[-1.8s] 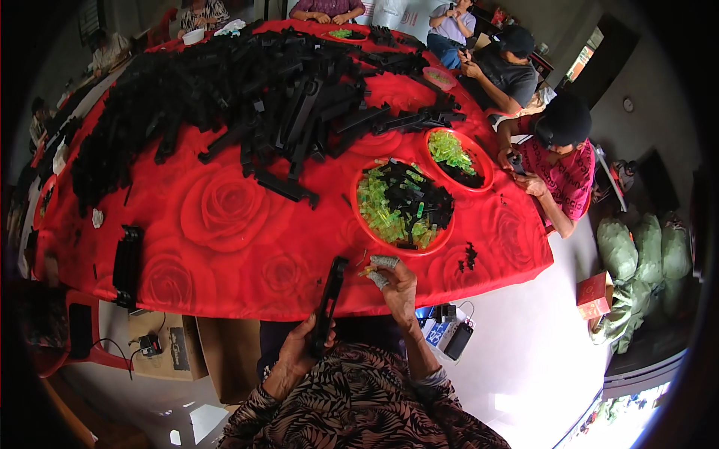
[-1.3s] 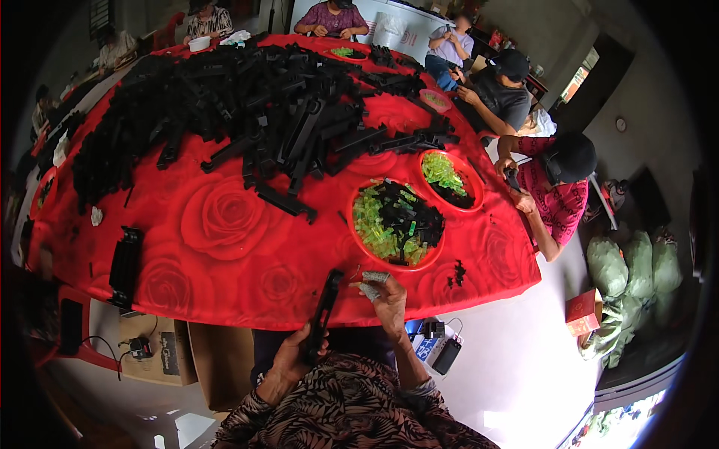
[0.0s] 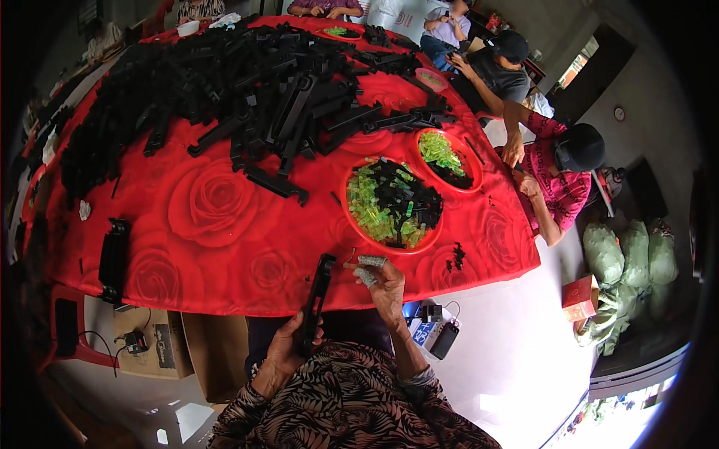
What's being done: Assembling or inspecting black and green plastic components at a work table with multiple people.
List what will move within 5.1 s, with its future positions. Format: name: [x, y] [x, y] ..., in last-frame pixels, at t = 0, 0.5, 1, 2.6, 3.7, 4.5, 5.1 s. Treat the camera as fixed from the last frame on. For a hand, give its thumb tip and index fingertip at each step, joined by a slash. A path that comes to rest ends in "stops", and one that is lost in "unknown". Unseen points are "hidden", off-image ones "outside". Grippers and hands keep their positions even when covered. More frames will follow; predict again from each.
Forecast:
left hand: [297, 311]/[313, 312] [296, 310]/[312, 312] [295, 310]/[313, 311] [300, 321]/[309, 313] [306, 325]/[320, 315] [303, 316]/[317, 313] [301, 315]/[319, 313]

